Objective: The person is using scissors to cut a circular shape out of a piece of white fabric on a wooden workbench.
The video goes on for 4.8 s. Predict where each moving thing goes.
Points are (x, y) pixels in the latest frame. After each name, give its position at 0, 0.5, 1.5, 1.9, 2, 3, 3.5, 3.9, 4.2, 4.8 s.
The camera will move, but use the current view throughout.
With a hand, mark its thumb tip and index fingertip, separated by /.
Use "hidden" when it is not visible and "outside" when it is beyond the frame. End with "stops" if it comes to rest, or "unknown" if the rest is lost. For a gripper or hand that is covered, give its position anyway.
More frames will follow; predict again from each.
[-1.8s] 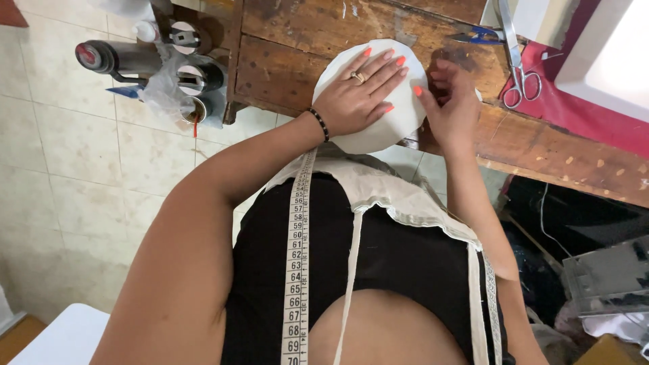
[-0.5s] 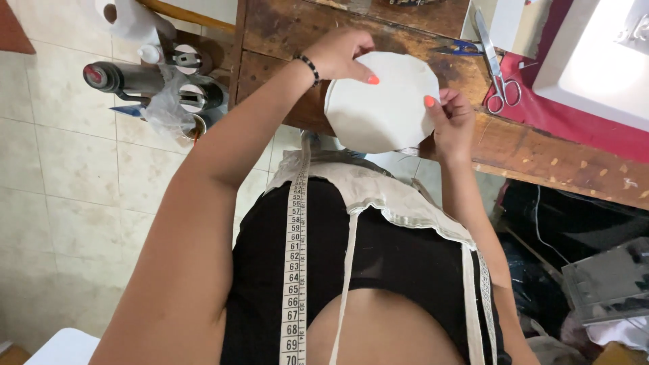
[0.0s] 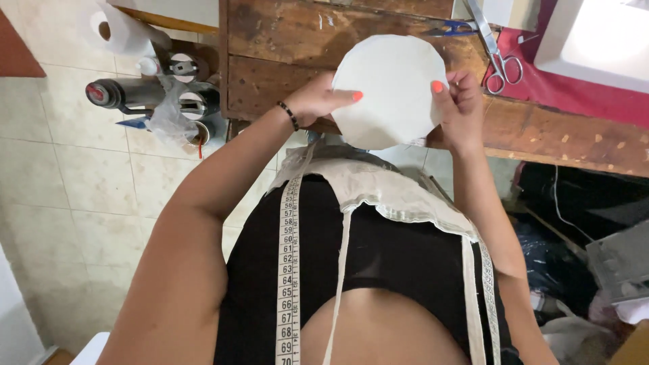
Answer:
round white fabric pieces: (389, 91) (370, 82) (425, 65) (442, 75) (441, 73) (445, 61) (439, 81) (433, 69) (436, 62) (447, 52)
large silver scissors: (493, 49) (493, 43) (451, 135) (467, 128) (466, 126) (468, 129) (480, 133) (481, 128) (479, 131) (491, 129)
left hand: (359, 94)/(363, 87) (341, 96)/(349, 85) (377, 85)/(381, 81) (392, 95)/(395, 92) (393, 94)/(396, 90) (394, 78)/(400, 69) (393, 89)/(402, 84) (376, 82)/(395, 60) (377, 70)/(397, 50) (379, 60)/(400, 41)
right hand: (437, 82)/(446, 82) (502, 72)/(506, 54) (432, 175)/(427, 148) (433, 163)/(435, 151) (431, 161)/(435, 152) (422, 163)/(434, 160) (435, 178)/(446, 154) (442, 168)/(448, 162) (438, 164)/(450, 162) (444, 174)/(455, 160)

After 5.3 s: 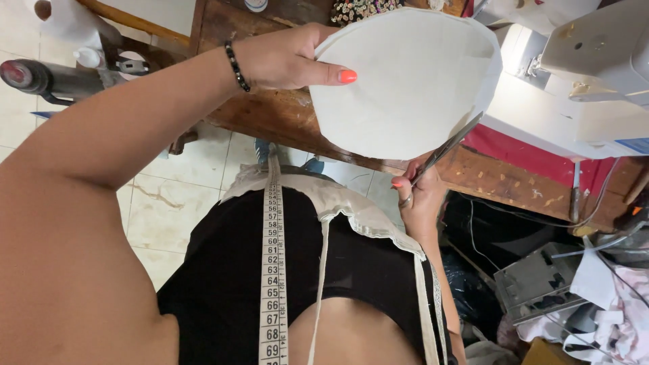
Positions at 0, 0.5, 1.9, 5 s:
round white fabric pieces: (405, 84) (403, 76) (385, 95) hidden
large silver scissors: (437, 155) (433, 156) (437, 154) (421, 151)
left hand: (352, 80)/(366, 72) (353, 66)/(369, 57) (343, 76)/(369, 67) unknown
right hand: (399, 181)/(409, 180) (399, 188)/(405, 188) (399, 189)/(410, 184) (390, 195)/(409, 178)

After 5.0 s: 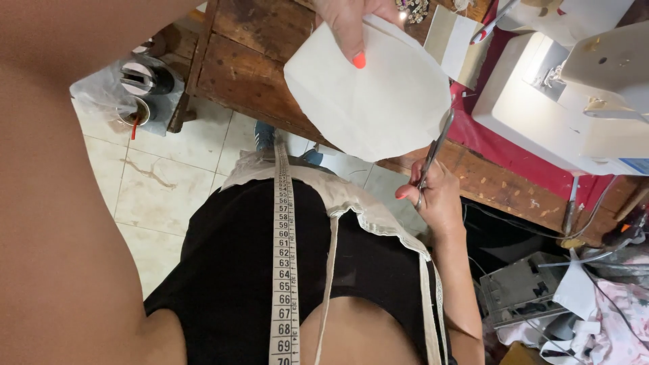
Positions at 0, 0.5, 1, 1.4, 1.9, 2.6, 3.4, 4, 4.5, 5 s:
round white fabric pieces: hidden hidden (345, 76) (317, 80) (317, 81) (313, 81) (312, 84) (324, 100) (338, 111) (328, 104)
large silver scissors: (432, 154) (431, 147) (419, 112) (412, 124) (407, 128) (420, 104) stops
right hand: (397, 195)/(416, 180) (394, 182)/(415, 171) (394, 136)/(413, 143) (387, 143)/(409, 154) (386, 149)/(403, 154) (419, 135)/(422, 124) (304, 141)/(313, 108) (346, 134)/(339, 134) (385, 121)/(403, 89) (344, 100)/(359, 85)

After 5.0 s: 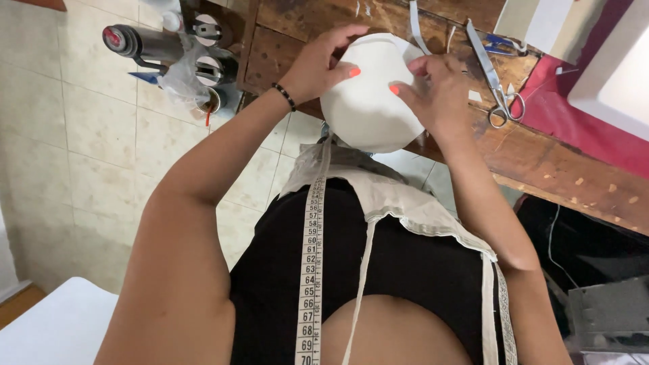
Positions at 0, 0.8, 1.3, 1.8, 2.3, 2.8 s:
round white fabric pieces: (375, 92) (378, 89) (380, 86) (382, 82) (394, 87) (460, 137)
left hand: (354, 70)/(366, 31) (353, 64)/(356, 36) (352, 57)/(362, 36) (347, 54)/(352, 48) (346, 82)/(338, 43) (431, 101)/(445, 97)
right hand: (393, 86)/(412, 69) (417, 72)/(426, 69) (417, 61)/(432, 61) (389, 135)/(411, 104) (398, 124)/(382, 105) (509, 146)/(508, 132)

